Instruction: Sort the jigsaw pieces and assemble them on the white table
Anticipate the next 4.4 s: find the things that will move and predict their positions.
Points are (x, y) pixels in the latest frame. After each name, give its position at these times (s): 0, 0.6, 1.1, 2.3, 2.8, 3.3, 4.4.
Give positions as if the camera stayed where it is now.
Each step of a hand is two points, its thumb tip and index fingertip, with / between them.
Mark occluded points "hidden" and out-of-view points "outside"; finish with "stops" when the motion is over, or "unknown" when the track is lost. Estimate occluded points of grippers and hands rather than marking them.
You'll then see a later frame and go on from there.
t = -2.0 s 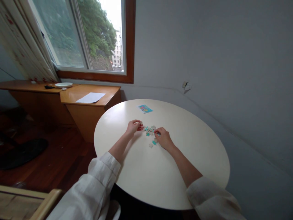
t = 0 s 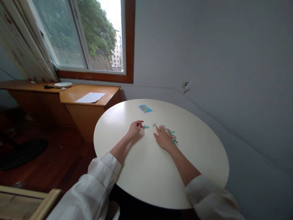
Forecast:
pile of jigsaw pieces: (171, 135) (174, 136) (170, 136) (175, 135) (179, 136) stops
left hand: (142, 124)/(144, 122) (143, 122)/(143, 126) (137, 120)/(138, 119) (143, 128)/(145, 128) stops
right hand: (155, 134)/(156, 127) (159, 132)/(160, 127) (147, 133)/(145, 127) (151, 128)/(153, 122) (159, 127)/(157, 122) (149, 130)/(147, 129) (149, 133)/(148, 133)

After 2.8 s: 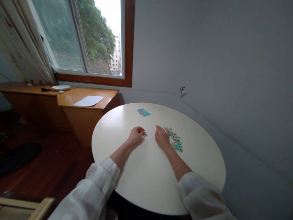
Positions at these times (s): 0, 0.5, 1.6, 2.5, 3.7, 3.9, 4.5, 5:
purple jigsaw piece: hidden (147, 135) (147, 138) (147, 143) stops
right hand: (157, 131)/(155, 126) (148, 134)/(145, 133) (147, 137)/(146, 137) (146, 141)/(147, 142) (144, 143)/(147, 144) (148, 137)/(150, 139) (164, 135)/(162, 134) (166, 133)/(162, 132)

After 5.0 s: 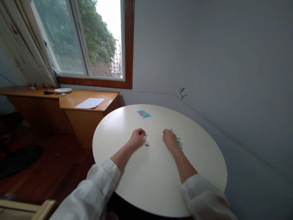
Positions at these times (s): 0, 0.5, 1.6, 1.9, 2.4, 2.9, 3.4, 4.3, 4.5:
pale green jigsaw piece: hidden (154, 131) (145, 133) (145, 133) (145, 134) (144, 133) (140, 132) hidden hidden
left hand: (143, 135)/(145, 134) (149, 133)/(149, 134) (147, 133)/(146, 132) (147, 133)/(146, 131) (146, 131)/(144, 131) (145, 131)/(144, 131) (140, 131)/(141, 130) (137, 132)/(138, 132) (136, 131)/(138, 131)
right hand: (166, 134)/(163, 134) (156, 130)/(154, 130) (164, 133)/(162, 132) (164, 137)/(164, 137) (163, 137)/(162, 137) (164, 134)/(162, 136) (159, 133)/(156, 132) (159, 134)/(155, 133) (158, 134)/(154, 134)

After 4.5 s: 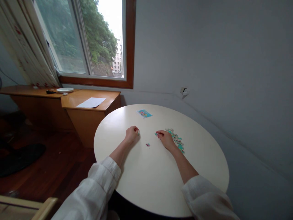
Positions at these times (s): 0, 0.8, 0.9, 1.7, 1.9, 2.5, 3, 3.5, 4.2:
pink and teal jigsaw piece: (157, 134) (154, 139) (154, 139) (151, 147) stops
small bunch of jigsaw pieces: hidden hidden hidden hidden hidden hidden hidden (175, 131) (159, 131)
left hand: (137, 130)/(139, 131) (137, 130)/(139, 130) (137, 130)/(139, 130) (137, 130)/(139, 130) (137, 130)/(139, 130) (137, 130)/(139, 130) (137, 130)/(139, 131) (137, 130)/(140, 130) (145, 130)/(145, 131)
right hand: (158, 134)/(155, 133) (154, 137)/(153, 136) (153, 138)/(153, 137) (150, 145)/(150, 145) (150, 145)/(150, 144) (161, 133)/(160, 133) (171, 135)/(172, 133) (172, 131)/(171, 129) (159, 132)/(159, 129)

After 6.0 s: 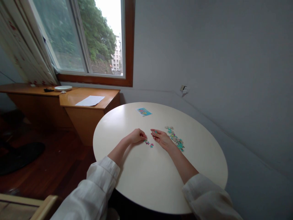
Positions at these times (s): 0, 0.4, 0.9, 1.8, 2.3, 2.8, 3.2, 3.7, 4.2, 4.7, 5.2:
green jigsaw piece: (146, 140) (145, 141) (147, 146) stops
teal jigsaw piece: hidden hidden hidden hidden (147, 130) (146, 128) (147, 129) (143, 126) (134, 130) stops
left hand: (145, 139)/(147, 140) (145, 140)/(145, 141) (148, 141)/(148, 143) (152, 137)/(148, 141) (147, 130)/(146, 132) (147, 127)/(145, 130) (147, 127)/(145, 131) (144, 126)/(140, 126) (134, 129)/(133, 130) (133, 130)/(132, 131) (148, 130)/(148, 132)
right hand: (152, 133)/(151, 130) (152, 133)/(151, 130) (153, 132)/(153, 130) (151, 132)/(152, 130) (155, 131)/(158, 129) (156, 131)/(158, 129) (155, 131)/(158, 129) (155, 131)/(157, 129) (154, 131)/(157, 129) (154, 131)/(156, 129) (150, 133)/(152, 131)

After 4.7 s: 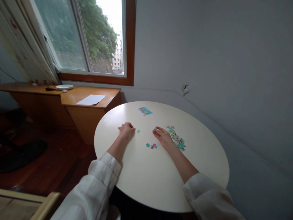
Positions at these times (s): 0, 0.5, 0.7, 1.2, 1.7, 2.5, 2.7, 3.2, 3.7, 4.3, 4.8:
multicolored jigsaw piece: hidden hidden hidden hidden (149, 130) (148, 129) (148, 129) (150, 134) (147, 136) (150, 143) (150, 143)
small bunch of jigsaw pieces: (157, 130) (155, 133) (154, 133) (154, 133) (154, 133) (155, 133) (156, 134) (156, 133) (156, 133) (154, 133) (152, 133)
left hand: (134, 129)/(133, 129) (148, 129)/(149, 131) (150, 131)/(151, 134) (150, 131)/(149, 137) (149, 130)/(149, 132) (150, 132)/(149, 129) (149, 132)/(150, 129) (149, 136)/(151, 136) (149, 139)/(148, 137) (151, 136)/(149, 138) (150, 131)/(151, 132)
right hand: (155, 129)/(157, 128) (151, 131)/(153, 130) (151, 132)/(152, 131) (150, 132)/(152, 131) (150, 132)/(151, 131) (152, 131)/(152, 131) (152, 131)/(152, 130) (153, 130)/(154, 129) (154, 129)/(154, 129) (153, 131)/(153, 128) (151, 131)/(152, 130)

